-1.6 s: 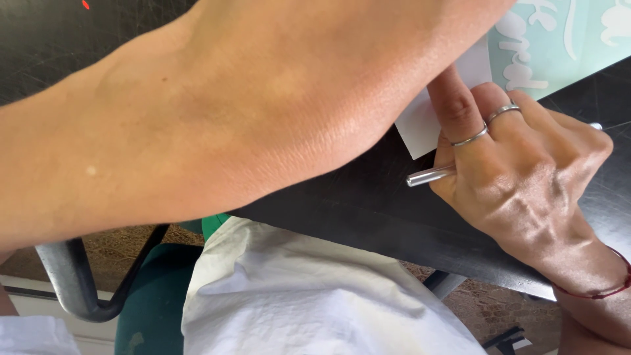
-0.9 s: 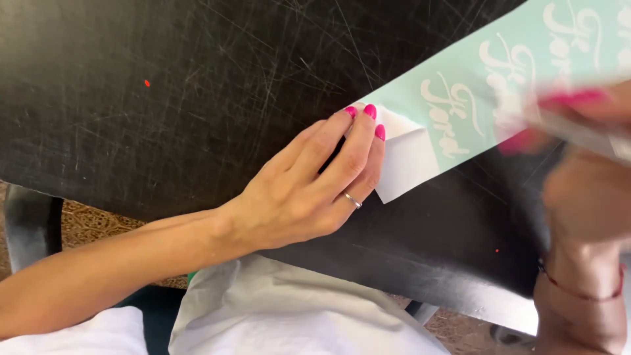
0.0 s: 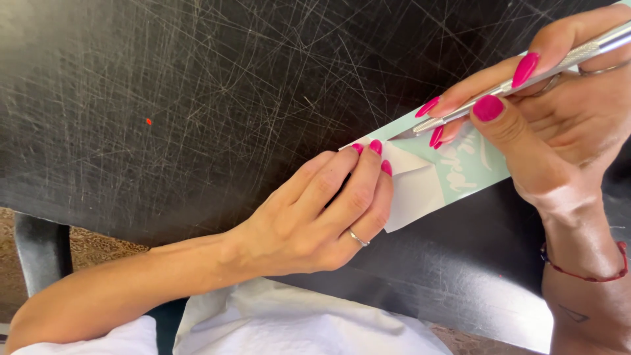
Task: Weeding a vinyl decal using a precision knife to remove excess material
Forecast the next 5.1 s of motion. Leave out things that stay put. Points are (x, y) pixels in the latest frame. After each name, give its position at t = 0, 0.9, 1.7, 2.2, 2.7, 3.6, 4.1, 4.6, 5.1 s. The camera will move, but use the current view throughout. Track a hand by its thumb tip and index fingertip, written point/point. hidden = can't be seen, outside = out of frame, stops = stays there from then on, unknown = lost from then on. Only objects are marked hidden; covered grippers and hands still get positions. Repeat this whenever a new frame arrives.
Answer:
silver precision knife: (537, 74) (594, 124) (586, 141) (600, 134) (608, 136) (600, 133) (469, 273) (445, 271) (441, 272)
mint green Ford decal strip: (473, 153) (551, 92) (541, 98) (551, 97) (562, 105) (556, 99) (541, 142) (537, 161) (541, 158)
white excess vinyl piece: (412, 187) (432, 190) (429, 187) (425, 190) (433, 202) (427, 194) (426, 219) (412, 218) (413, 216)
left hand: (383, 191)/(384, 173) (390, 182)/(400, 183) (391, 185)/(397, 186) (391, 199)/(393, 192) (389, 189)/(397, 193) (383, 177)/(397, 186) (397, 166)/(412, 171) (422, 157)/(409, 160) (417, 159)/(410, 159)
right hand: (476, 87)/(530, 96) (583, 123)/(562, 119) (523, 137)/(541, 160) (527, 135)/(562, 152) (546, 128)/(595, 138) (546, 128)/(589, 135) (444, 238)/(464, 263) (433, 241)/(435, 254) (427, 232)/(437, 256)

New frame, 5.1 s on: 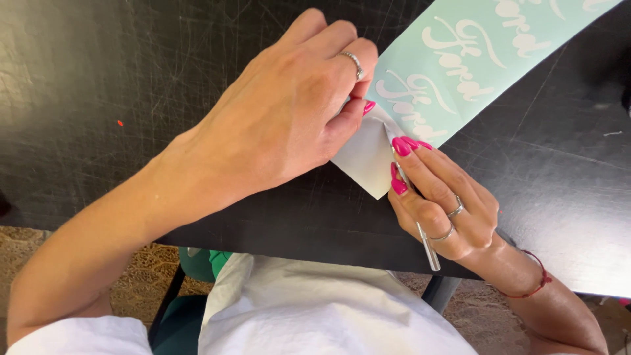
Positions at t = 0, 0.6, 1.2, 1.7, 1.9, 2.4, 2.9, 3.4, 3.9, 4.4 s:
silver precision knife: (411, 202) (419, 206) (374, 231) (365, 212) (367, 214) (364, 215) (375, 226) (378, 231) (385, 236) (363, 304)
mint green Ford decal strip: (468, 59) (467, 80) (425, 127) (422, 124) (423, 124) (423, 127) (422, 124) (418, 124) (420, 117) (434, 107)
white excess vinyl piece: (369, 153) (376, 165) (375, 158) (380, 162) (384, 161) (394, 166) (400, 162) (402, 158) (403, 160) (410, 167)
left hand: (357, 96)/(346, 95) (362, 118)/(357, 125) (290, 126)/(342, 130) (294, 129)/(346, 140) (297, 134)/(349, 138) (338, 141)/(352, 146) (334, 153)/(353, 150) (351, 155)/(359, 156) (368, 151)/(375, 155) (366, 142)/(374, 146)
right hand: (392, 169)/(403, 187) (402, 178)/(417, 203) (357, 202)/(365, 217) (358, 189)/(359, 204) (356, 192)/(360, 205) (353, 192)/(360, 208) (360, 207)/(366, 213) (365, 211)/(373, 214) (370, 215)/(379, 218) (386, 234)/(385, 200)

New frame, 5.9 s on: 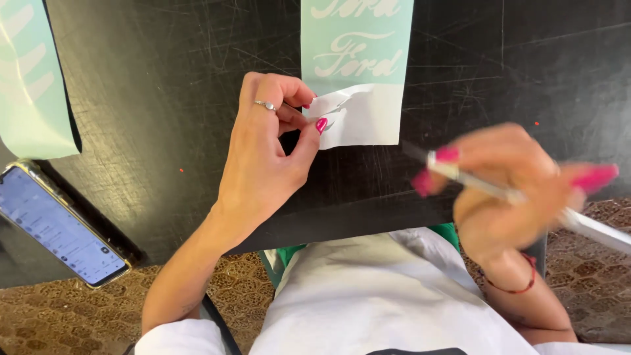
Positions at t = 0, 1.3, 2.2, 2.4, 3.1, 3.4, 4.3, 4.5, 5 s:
silver precision knife: (523, 200) (452, 101) (438, 111) (433, 114) (435, 116) (441, 111) (474, 102) (475, 107) (394, 223)
mint green Ford decal strip: (355, 59) (347, 37) (351, 39) (351, 41) (350, 39) (350, 38) (356, 38) (363, 43) (372, 46)
white excess vinyl piece: (357, 116) (340, 107) (344, 104) (343, 103) (347, 99) (347, 100) (362, 108) (365, 111) (376, 115)
left hand: (311, 125)/(313, 107) (306, 120)/(307, 97) (307, 120)/(309, 96) (307, 119)/(308, 95) (313, 123)/(319, 102) (312, 120)/(317, 98) (333, 115)/(333, 112) (335, 104)/(330, 100) (348, 104)/(347, 104)
right hand: (545, 191)/(453, 157) (379, 104)/(413, 98) (369, 114)/(398, 112) (362, 117)/(391, 116) (365, 117)/(391, 115) (368, 112)/(400, 111) (399, 109)/(434, 103) (400, 116)/(433, 109) (369, 210)/(385, 194)

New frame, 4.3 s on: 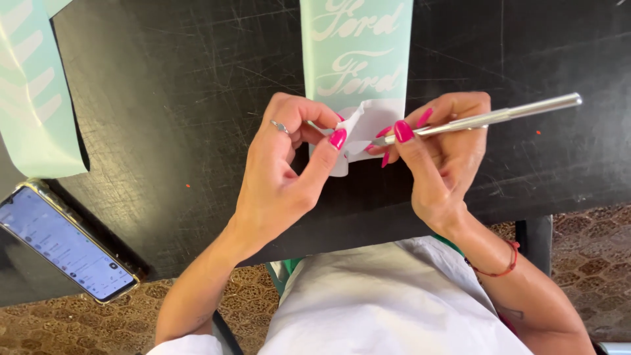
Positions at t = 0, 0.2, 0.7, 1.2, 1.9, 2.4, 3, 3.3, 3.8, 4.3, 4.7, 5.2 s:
silver precision knife: (473, 121) (475, 125) (399, 238) (397, 241) (480, 115) (448, 97) (448, 94) (461, 88) (458, 113) (452, 120) (475, 113) (497, 103)
mint green Ford decal strip: (357, 61) (363, 66) (372, 69) (372, 71) (356, 68) (357, 67) (368, 60) (359, 66) (356, 58) (357, 51) stops
white excess vinyl piece: (365, 128) (368, 131) (378, 135) (381, 135) (357, 135) (353, 132) (358, 139) (361, 133) (363, 130) (362, 128) (371, 128) (374, 125)
left hand: (336, 136)/(336, 133) (338, 126)/(333, 121) (351, 125)/(349, 124) (353, 120)/(350, 124) (334, 121)/(333, 124) (334, 121)/(334, 122) (351, 126)/(347, 130) (339, 117)/(335, 121) (332, 110)/(327, 120) (342, 114)/(336, 119) (343, 114)/(338, 120) (340, 106)/(334, 117)
right hand: (401, 127)/(434, 122) (401, 134)/(434, 128) (373, 225)/(389, 209) (367, 239)/(395, 217) (394, 133)/(405, 126) (372, 130)/(394, 131) (372, 128)/(396, 121) (385, 121)/(407, 114) (381, 118)/(403, 116) (375, 116)/(399, 117) (398, 111)/(425, 113) (424, 110)/(449, 109)

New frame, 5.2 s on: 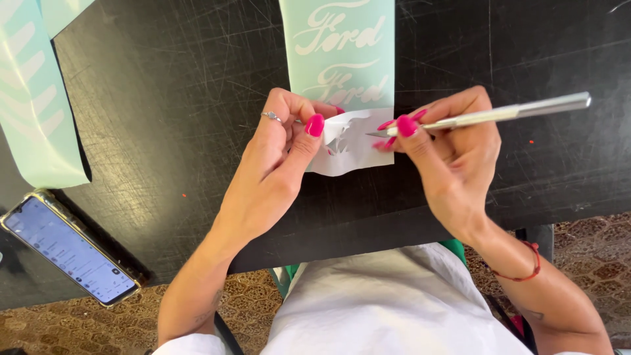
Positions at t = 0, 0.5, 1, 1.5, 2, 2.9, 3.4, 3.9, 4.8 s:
silver precision knife: (478, 117) (398, 234) (426, 219) (471, 119) (444, 100) (487, 131) (465, 101) (471, 100) (402, 202)
mint green Ford decal strip: (340, 67) (344, 74) (339, 78) (337, 80) (336, 80) (334, 62) (335, 63) (336, 65) (334, 68)
white excess vinyl piece: (353, 141) (355, 141) (362, 143) (357, 143) (359, 140) (357, 145) (359, 146) (371, 149) (379, 150)
left hand: (318, 123)/(314, 134) (321, 120)/(320, 131) (321, 132)/(330, 136) (320, 136)/(324, 137) (323, 133)/(327, 136) (329, 124)/(331, 134) (335, 124)/(333, 137) (353, 122)/(349, 135) (357, 125)/(364, 131)
right hand: (406, 124)/(431, 122) (380, 208)/(383, 209) (402, 234)/(391, 195) (433, 121)/(436, 112) (398, 110)/(437, 101) (454, 126)/(484, 123) (427, 105)/(456, 101) (432, 105)/(465, 99) (368, 196)/(401, 154)

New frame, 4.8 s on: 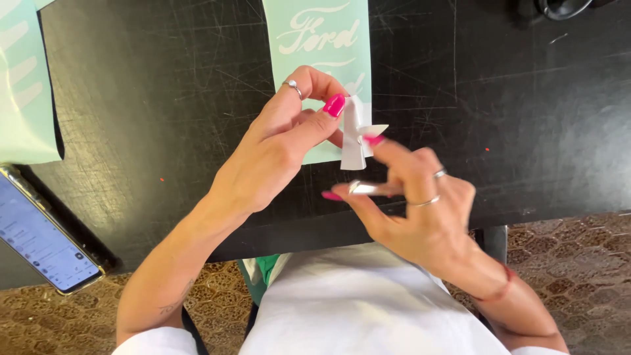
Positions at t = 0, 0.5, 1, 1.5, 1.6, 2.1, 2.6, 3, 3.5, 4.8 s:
silver precision knife: (375, 188) (393, 191) (435, 152) (494, 118) (493, 113) (507, 92) (531, 81) (567, 168) (624, 239) (456, 256)
mint green Ford decal strip: (320, 61) (304, 74) (332, 75) (337, 72) (336, 74) (337, 71) (334, 72) (316, 71) stops
white excess vinyl piece: (356, 133) (363, 130) (378, 126) (420, 110) (420, 110) (433, 97) (442, 95) (483, 156) (582, 167) hidden
left hand: (338, 108)/(344, 116) (333, 123)/(350, 124) (351, 171)/(350, 129) (375, 182)/(375, 132) (375, 180)/(375, 130) (372, 175)/(373, 128) (371, 174)/(372, 127) (369, 173)/(372, 129) (369, 178)/(380, 139) unknown
right hand: (345, 183)/(376, 143) (371, 151)/(379, 156) (406, 133)/(414, 124) (468, 98)/(476, 133) (469, 96)/(478, 126) (481, 80)/(488, 105) (495, 79)/(500, 99) (529, 160)/(535, 162) outside/(605, 220) (398, 225)/(399, 218)

